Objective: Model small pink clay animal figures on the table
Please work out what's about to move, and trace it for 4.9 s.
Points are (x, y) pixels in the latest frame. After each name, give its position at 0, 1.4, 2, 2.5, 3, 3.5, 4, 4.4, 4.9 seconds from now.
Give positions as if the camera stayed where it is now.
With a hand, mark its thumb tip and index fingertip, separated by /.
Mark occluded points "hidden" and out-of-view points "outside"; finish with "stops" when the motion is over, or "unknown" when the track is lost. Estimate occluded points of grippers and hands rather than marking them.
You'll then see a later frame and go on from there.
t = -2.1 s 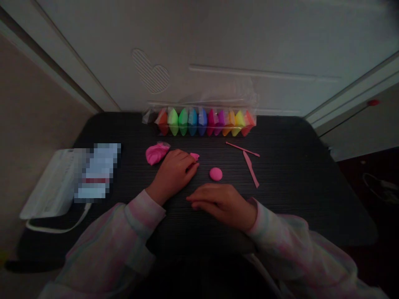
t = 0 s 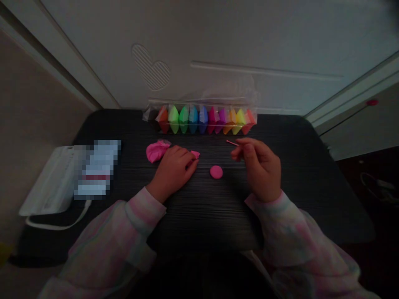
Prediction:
left hand: (198, 162)/(194, 162) (213, 172)/(221, 175) (211, 168)/(216, 173) (213, 174)/(218, 169) (213, 172)/(216, 170) (212, 170)/(215, 169) (213, 174)/(211, 171) (213, 169)/(216, 174) (211, 165)/(212, 170)
right hand: (244, 147)/(234, 143) (211, 175)/(208, 169) (212, 174)/(209, 169) (213, 173)/(207, 167) (213, 172)/(210, 168) (213, 172)/(210, 168) (211, 176)/(206, 169) (211, 176)/(206, 166) (210, 175)/(207, 164)

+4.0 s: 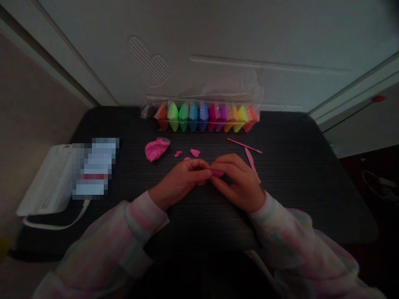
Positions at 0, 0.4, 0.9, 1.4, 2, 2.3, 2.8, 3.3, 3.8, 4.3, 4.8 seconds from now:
tiny pink clay piece: (213, 172) (211, 169) (210, 168) (221, 173) (220, 170) (222, 169) (214, 179) (206, 189) stops
left hand: (214, 174)/(212, 171) (213, 169)/(216, 174) (211, 164)/(213, 169) (209, 162)/(214, 164) (207, 165)/(209, 164) (203, 166)/(207, 162) (185, 152)/(190, 147) (187, 153)/(191, 149) (195, 159)/(199, 156) stops
right hand: (211, 176)/(207, 169) (211, 176)/(207, 166) (210, 175)/(208, 163) (219, 177)/(219, 172) (220, 172)/(219, 169) (222, 171)/(220, 167) (208, 193)/(205, 189) (215, 196)/(209, 186) (254, 153)/(251, 149) (251, 158)/(254, 158) (261, 167)/(261, 169)

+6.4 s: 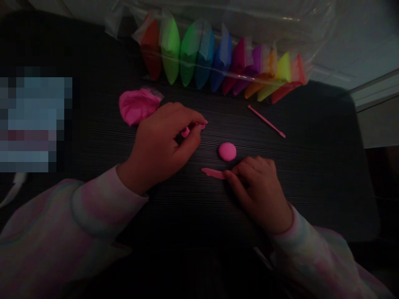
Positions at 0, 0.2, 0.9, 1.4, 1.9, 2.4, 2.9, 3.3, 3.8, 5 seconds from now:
tiny pink clay piece: (208, 174) (208, 174) (208, 172) (208, 170) (208, 170) (210, 170) (209, 170) (209, 170) (205, 170) (224, 142)
pink plastic clay knife: (224, 175) (223, 175) (223, 176) (224, 175) (225, 177) (229, 180) (273, 164) (278, 159) (284, 152) (284, 152)
left hand: (201, 128)/(206, 126) (201, 127)/(205, 127) (201, 183)/(212, 173) (199, 189)/(210, 176) (200, 188)/(211, 175) (199, 188)/(213, 175) (194, 173)/(203, 164) (60, 130)/(40, 106) outside (230, 143)/(234, 144)
right hand: (225, 173)/(231, 183) (226, 173)/(232, 183) (226, 173)/(231, 184) (226, 171)/(230, 182) (229, 173)/(230, 182) (237, 177)/(234, 188) (276, 164)/(276, 180) (277, 163)/(274, 159) (197, 192)/(201, 173) (240, 154)/(241, 128)

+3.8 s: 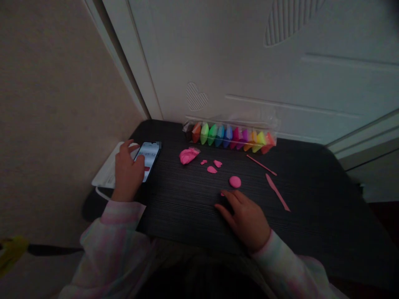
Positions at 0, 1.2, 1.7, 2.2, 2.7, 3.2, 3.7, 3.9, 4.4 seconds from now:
tiny pink clay piece: (223, 194) (233, 174) (235, 177) (239, 181) (266, 175) (257, 166) (243, 173) (239, 176) (239, 178)
left hand: (141, 156)/(134, 141) (234, 173)/(237, 174) (236, 178)/(239, 173) (237, 177)/(239, 181) (217, 156)/(223, 162) (210, 153)/(219, 160) (220, 158)/(227, 168) (225, 165)/(231, 173) (227, 167)/(231, 174)
right hand: (218, 204)/(220, 194) (238, 177)/(238, 166) (237, 177)/(238, 175) (235, 179)/(235, 170) (254, 169)/(261, 176) (253, 167)/(254, 156) (243, 174)/(240, 164) (239, 178)/(239, 169) (239, 176)/(235, 174)

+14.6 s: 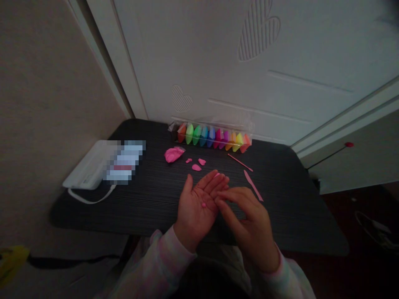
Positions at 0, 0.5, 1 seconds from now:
tiny pink clay piece: (204, 204) (205, 206) (232, 171)
left hand: (193, 175)/(215, 173) (191, 175)/(218, 175) (221, 162)/(231, 167)
right hand: (223, 204)/(219, 200) (205, 210)/(204, 205) (231, 175)/(229, 169)

